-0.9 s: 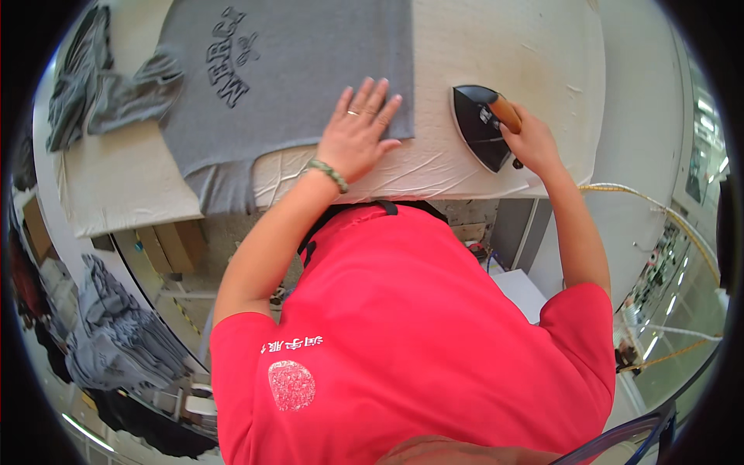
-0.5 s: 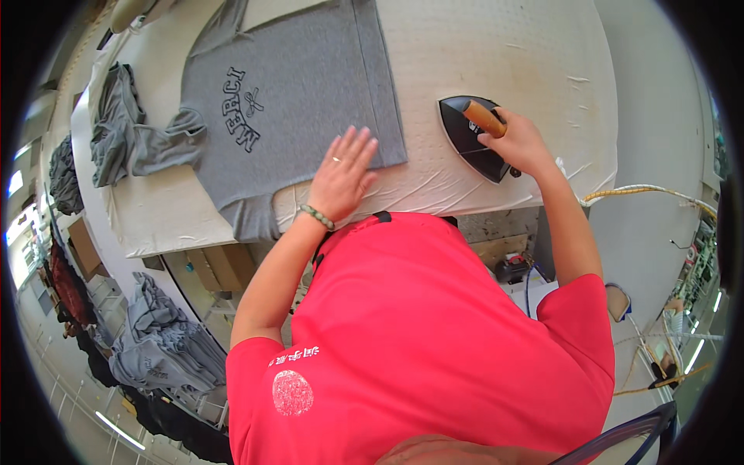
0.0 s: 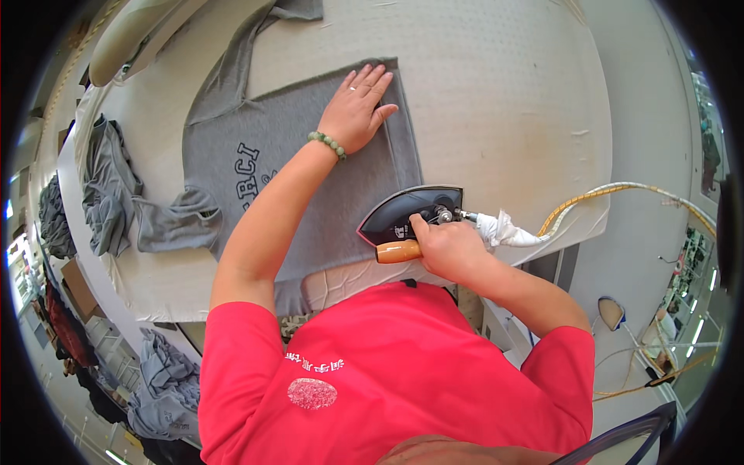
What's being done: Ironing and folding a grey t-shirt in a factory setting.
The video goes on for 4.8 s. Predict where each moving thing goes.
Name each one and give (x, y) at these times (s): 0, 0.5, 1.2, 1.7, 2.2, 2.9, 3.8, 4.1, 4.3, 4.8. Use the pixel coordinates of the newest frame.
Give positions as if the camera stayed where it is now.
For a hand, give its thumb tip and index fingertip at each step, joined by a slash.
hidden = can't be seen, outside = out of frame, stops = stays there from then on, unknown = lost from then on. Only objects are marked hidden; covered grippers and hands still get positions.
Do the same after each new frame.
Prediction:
black steam iron with wooden handle: (407, 223) (398, 67) (318, 83) (429, 136) (334, 184) (276, 108) (481, 200) (489, 189) (486, 193) (445, 209)
left hand: (390, 105)/(390, 74) (284, 132)/(274, 103) (249, 143)/(233, 121) (251, 112)/(254, 89) (243, 93)/(245, 86) (245, 89)/(244, 83) (407, 133)/(398, 91) (432, 252)/(440, 218) (351, 244)/(344, 223) (224, 261)/(230, 266)
right hand: (423, 248)/(417, 214) (413, 63)/(415, 50) (323, 75)/(337, 61) (442, 136)/(453, 112) (360, 210)/(343, 173) (284, 105)/(299, 87) (497, 207)/(505, 184) (506, 185)/(513, 171) (492, 191)/(500, 176) (436, 215)/(440, 194)

